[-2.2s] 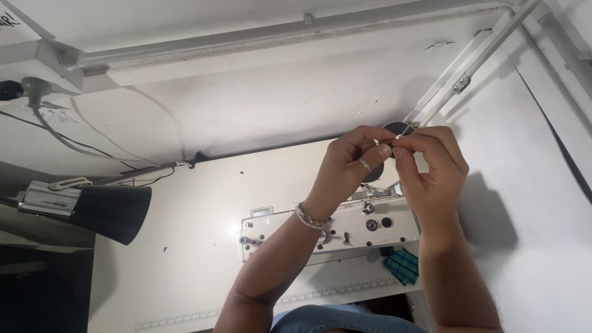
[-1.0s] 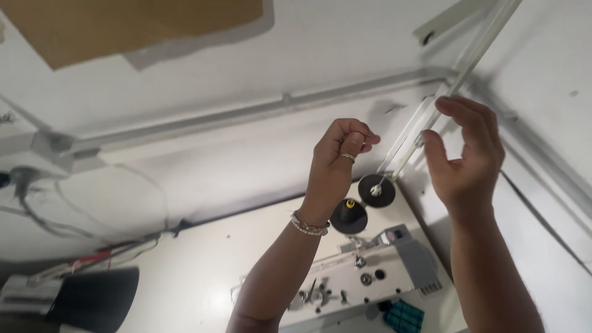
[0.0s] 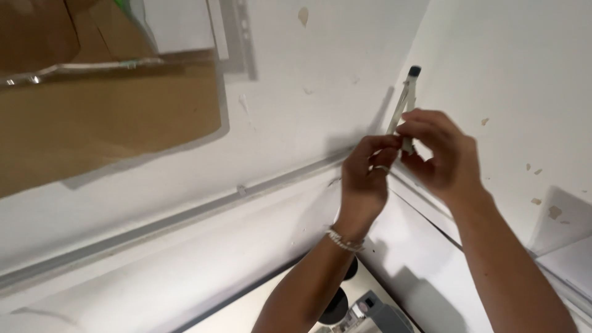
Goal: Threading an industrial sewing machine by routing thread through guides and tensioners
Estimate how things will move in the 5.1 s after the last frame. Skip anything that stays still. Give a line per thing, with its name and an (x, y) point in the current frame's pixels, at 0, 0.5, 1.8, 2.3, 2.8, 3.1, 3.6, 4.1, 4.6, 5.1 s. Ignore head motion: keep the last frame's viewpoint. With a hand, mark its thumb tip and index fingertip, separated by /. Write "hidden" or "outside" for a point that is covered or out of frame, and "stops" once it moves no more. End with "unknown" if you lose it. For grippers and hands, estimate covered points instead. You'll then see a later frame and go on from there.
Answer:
black sewing thread: (399, 148) (414, 149) (416, 162) (416, 158) (409, 151) (413, 154) (416, 155) (419, 164) (381, 172) (394, 255)
white thread stand guide arm: (409, 116) (415, 120) (411, 126) (416, 129) (405, 121) (404, 122) (411, 120) (409, 124) hidden hidden
left hand: (389, 151)/(397, 142) (392, 167)/(407, 149) (407, 162)/(413, 154) (391, 179)/(409, 154) (396, 153)/(405, 152) (401, 156)/(407, 155) (406, 158)/(407, 147) (414, 165)/(402, 151) (338, 127)/(338, 132) (315, 261)/(332, 254)
right hand: (395, 147)/(395, 135) (424, 150)/(411, 132) (412, 166)/(430, 136) (408, 156)/(414, 142) (402, 150)/(407, 137) (402, 157)/(411, 137) (420, 158)/(428, 140) (422, 158)/(428, 161) (419, 194)/(413, 200) (410, 264)/(405, 272)

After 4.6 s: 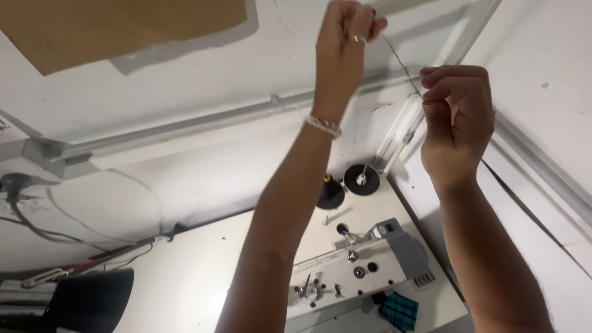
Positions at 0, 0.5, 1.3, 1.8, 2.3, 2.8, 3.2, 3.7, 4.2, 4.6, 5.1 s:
black sewing thread: (403, 67) (395, 157) (347, 274) (313, 276) (319, 288) (310, 276) (293, 273) (292, 277) (289, 274) stops
left hand: (365, 10)/(367, 19) (327, 163)/(346, 159) (345, 282)/(350, 288) (308, 277)/(312, 273) (285, 323)/(280, 331) outside outside (259, 313)/(261, 305) (280, 274)/(281, 272) (267, 271)/(277, 271) (271, 268)/(270, 273)
right hand: (437, 91)/(429, 99) (409, 168)/(404, 176) (355, 273)/(333, 264) (318, 274)/(318, 282) (320, 287)/(323, 285) (312, 276)/(311, 275) (296, 273)/(298, 275) (294, 275)/(296, 278) (293, 279)/(292, 278) (290, 283)/(282, 269) (296, 279)/(288, 269)

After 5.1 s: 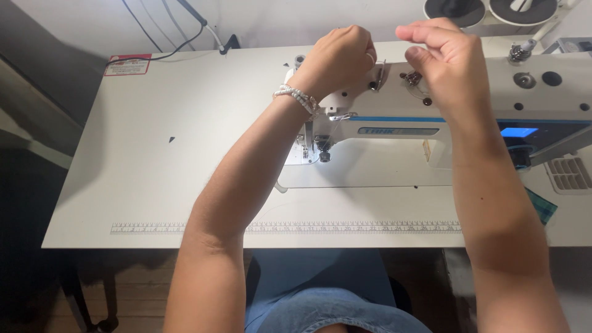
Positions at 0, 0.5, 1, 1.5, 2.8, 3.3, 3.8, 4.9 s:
black sewing thread: (385, 62) (390, 69) (388, 77) (387, 81) (366, 130) (390, 172) (389, 169) (379, 162)
white sewing thread: hidden hidden hidden hidden hidden (346, 140) (341, 170) (309, 147)
left hand: (358, 54)/(354, 63) (377, 76)/(370, 84) (349, 84)/(369, 89) (352, 88)/(369, 89) (358, 147)/(354, 144) (349, 154)/(337, 127) (327, 238)/(334, 240) (314, 148)/(312, 149)
right hand: (408, 51)/(398, 31) (393, 70)/(391, 72) (391, 75)/(398, 77) (394, 79)/(396, 84) (362, 137)/(364, 131) (382, 198)/(386, 196) (390, 195)/(394, 193) (380, 190)/(380, 188)

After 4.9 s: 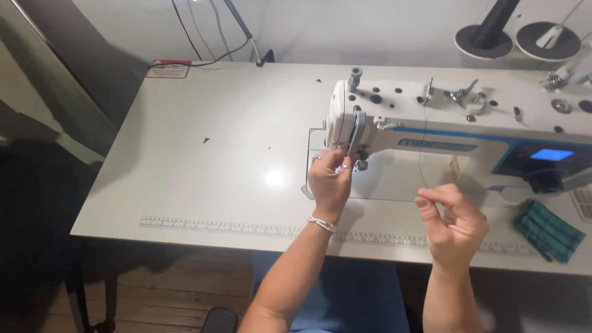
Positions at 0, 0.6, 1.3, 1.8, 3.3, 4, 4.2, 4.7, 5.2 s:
black sewing thread: (422, 170) (428, 171) (431, 125) (413, 124) (388, 128) (382, 133) (385, 137) (376, 180) (363, 216)
white sewing thread: (348, 154) hidden hidden hidden (270, 200) stops
left hand: (351, 156)/(349, 157) (245, 170)/(244, 176) (170, 137)/(178, 132) (358, 178)/(368, 165) (381, 139)/(392, 137) (384, 138)/(389, 136) (384, 139)/(382, 138) (357, 216)/(358, 220) (362, 173)/(367, 175)
right hand: (421, 197)/(422, 196) (430, 196)/(434, 193) (426, 139)/(427, 140) (428, 121)/(419, 125) (421, 114)/(399, 126) (395, 120)/(390, 130) (405, 126)/(382, 120) (363, 212)/(346, 205) (352, 272)/(347, 272)

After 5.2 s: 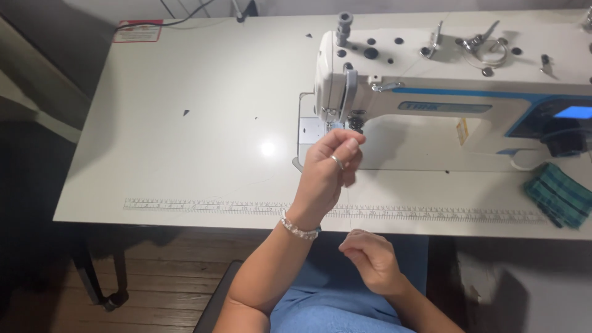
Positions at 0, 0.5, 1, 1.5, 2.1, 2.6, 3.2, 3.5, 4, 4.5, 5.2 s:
black sewing thread: (356, 190) (360, 150) (345, 160) (337, 147) (352, 135) (345, 127) (374, 124) (368, 125) (368, 126) (369, 129) (345, 138)
left hand: (355, 142)/(360, 144) (352, 155)/(348, 167) (341, 138)/(345, 141) (332, 146)/(332, 151) (348, 138)/(339, 144) (336, 132)/(334, 143) (382, 130)/(379, 137) (372, 134)/(369, 142) (370, 136)/(367, 141) (388, 141)/(386, 142) (335, 144)/(333, 152)
right hand: (346, 248)/(341, 248) (396, 201)/(382, 194) (395, 85)/(388, 83) (420, 94)/(453, 57) (375, 122)/(383, 126) (362, 99)/(368, 109) (376, 96)/(391, 109) stops

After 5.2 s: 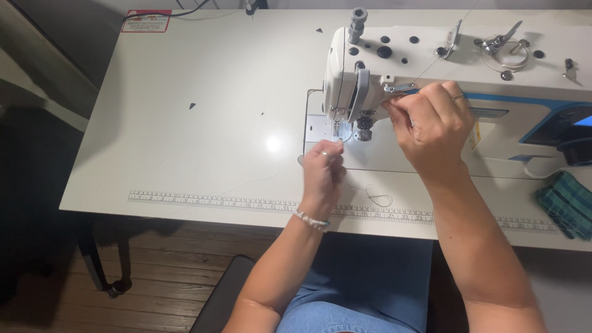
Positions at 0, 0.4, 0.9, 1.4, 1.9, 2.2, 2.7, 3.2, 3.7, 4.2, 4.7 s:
black sewing thread: (352, 139) (384, 117) (331, 122) (350, 171) (330, 156) (352, 168) (351, 167) (349, 166) (351, 144) (357, 188) (364, 169)
left hand: (342, 143)/(339, 152) (395, 131)/(396, 127) (289, 115)/(299, 115) (385, 211)/(384, 212) (329, 144)/(333, 144) (355, 138)/(358, 141) (292, 130)/(297, 127) (357, 142)/(357, 139) (341, 119)/(341, 128) (362, 176)/(363, 180) (367, 154)/(369, 162)
right hand: (388, 94)/(401, 108) (391, 96)/(402, 101) (413, 135)/(415, 131) (399, 135)/(385, 120) (338, 165)/(326, 161) (359, 193)/(350, 186) (366, 185)/(355, 184) (388, 146)/(375, 138) (382, 117)/(370, 100) (369, 201)/(355, 202) (357, 162)/(370, 139)

